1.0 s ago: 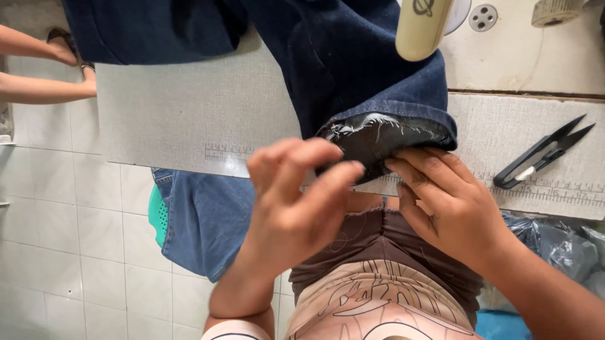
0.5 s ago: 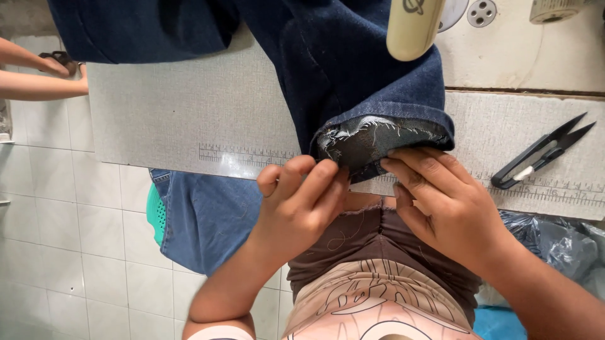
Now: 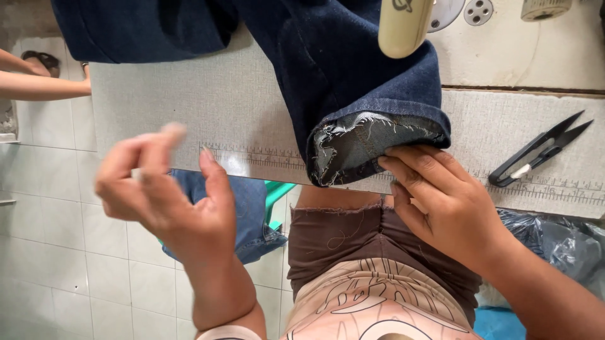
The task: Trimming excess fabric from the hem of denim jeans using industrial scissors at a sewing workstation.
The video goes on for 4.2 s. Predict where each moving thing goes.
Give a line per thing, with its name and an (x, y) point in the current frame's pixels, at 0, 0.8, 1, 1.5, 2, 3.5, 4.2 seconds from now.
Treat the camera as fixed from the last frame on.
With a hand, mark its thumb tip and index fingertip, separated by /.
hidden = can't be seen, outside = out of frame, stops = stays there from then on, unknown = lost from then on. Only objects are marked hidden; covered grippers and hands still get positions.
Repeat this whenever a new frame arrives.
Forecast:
left hand: (210, 155)/(206, 138) (275, 166)/(269, 159) (341, 186)/(344, 179) (313, 171)/(325, 161) (337, 184)/(327, 180) (340, 191)/(334, 211) (340, 190)/(338, 178)

